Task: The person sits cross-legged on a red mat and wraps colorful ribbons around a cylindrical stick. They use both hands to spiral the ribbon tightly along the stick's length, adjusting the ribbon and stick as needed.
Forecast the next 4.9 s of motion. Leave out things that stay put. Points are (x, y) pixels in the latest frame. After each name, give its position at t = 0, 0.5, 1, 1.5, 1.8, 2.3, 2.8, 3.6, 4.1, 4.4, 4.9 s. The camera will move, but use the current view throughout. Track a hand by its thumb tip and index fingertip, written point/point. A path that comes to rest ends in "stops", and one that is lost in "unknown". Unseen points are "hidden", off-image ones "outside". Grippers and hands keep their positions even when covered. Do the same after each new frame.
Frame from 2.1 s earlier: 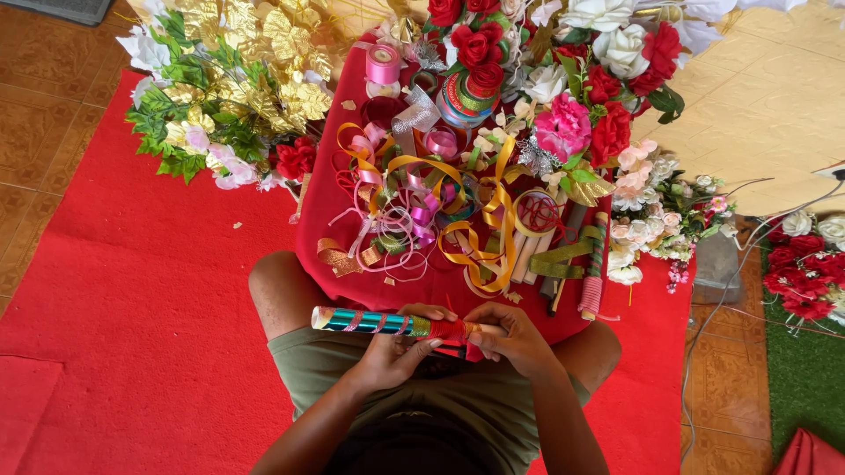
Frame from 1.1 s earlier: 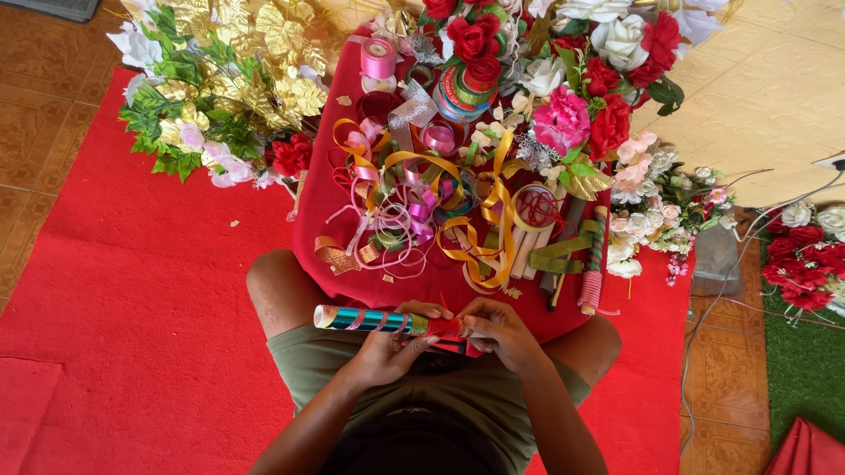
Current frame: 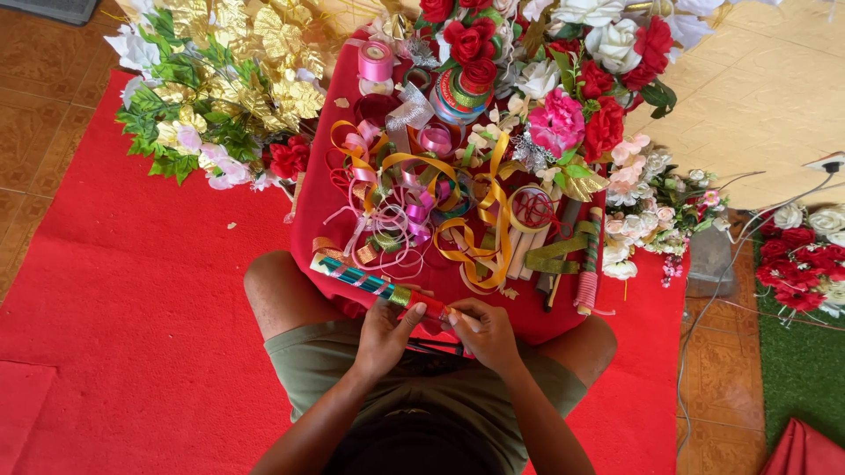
ribbon-wrapped stick: (392, 293) (410, 259) (457, 218) (487, 222) (495, 224) (490, 226) (490, 228) (486, 221) (485, 223) (486, 228) (471, 213)
left hand: (422, 307)/(420, 293) (433, 280)/(415, 276) (420, 282)/(425, 279) (423, 284)/(423, 284) (423, 284)/(424, 285) (421, 285)/(424, 284) (422, 287)/(424, 286) (423, 288)/(427, 286) (432, 287)/(433, 284) (438, 287)/(437, 282) (438, 254)/(440, 240)
right hand: (449, 315)/(443, 307) (453, 313)/(460, 300) (480, 278)/(460, 285) (458, 293)/(456, 288) (456, 296)/(456, 291) (453, 297)/(453, 291) (462, 293)/(454, 288) (465, 289)/(454, 283) stops

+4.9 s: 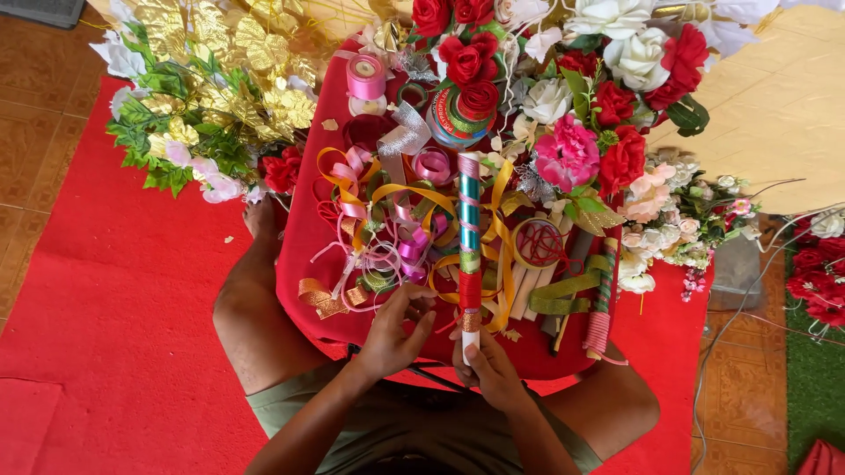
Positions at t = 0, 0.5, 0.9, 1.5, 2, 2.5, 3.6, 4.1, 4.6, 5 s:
ribbon-wrapped stick: (470, 260) (438, 260) (444, 261) (419, 297) (391, 361) (395, 364) (370, 357) (301, 323) (303, 323) (326, 314)
light green ribbon roll: (379, 278) (379, 278) (379, 278) (379, 278) (379, 278) (379, 278) (379, 278) (376, 272) (386, 266) (428, 260)
left hand: (432, 313)/(434, 297) (440, 336)/(448, 303) (427, 338)/(448, 319) (415, 356)/(423, 335) (442, 389)/(441, 345) (445, 399)/(448, 374) (355, 385)/(353, 366) (318, 350)/(312, 348) (323, 341)/(320, 339) (343, 336)/(339, 331)
right hand: (468, 347)/(450, 343) (444, 348)/(437, 349) (477, 347)/(449, 360) (488, 353)/(472, 344) (461, 390)/(455, 383) (457, 393)/(450, 382) (480, 326)/(449, 345) (374, 291)/(373, 272) (392, 267)/(389, 262) (441, 263)/(435, 252)

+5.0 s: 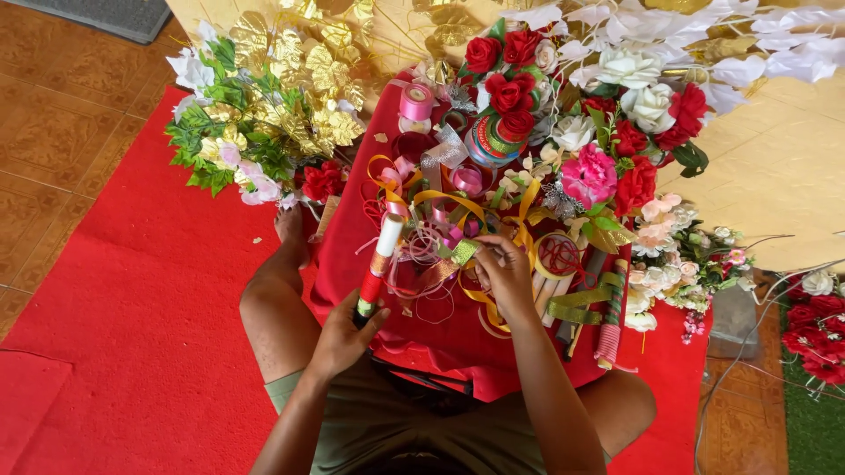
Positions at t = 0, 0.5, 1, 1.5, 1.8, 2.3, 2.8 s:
ribbon-wrapped stick: (371, 289) (432, 262) (443, 256) (443, 240) (463, 218) (484, 212) (483, 242)
light green ribbon roll: (465, 252) (475, 263) (495, 258) (571, 251) (571, 234) (581, 253) (549, 261)
left hand: (385, 311)/(381, 306) (459, 287)/(448, 270) (462, 284)/(451, 279) (454, 271)/(444, 265) (479, 253)/(473, 236) (488, 232)/(495, 227) (486, 271)/(493, 270)
right hand: (479, 252)/(475, 243) (487, 262)/(484, 251) (509, 257)/(504, 250) (578, 250)/(585, 241) (578, 234)/(577, 222) (592, 243)/(585, 237) (554, 251)/(561, 251)

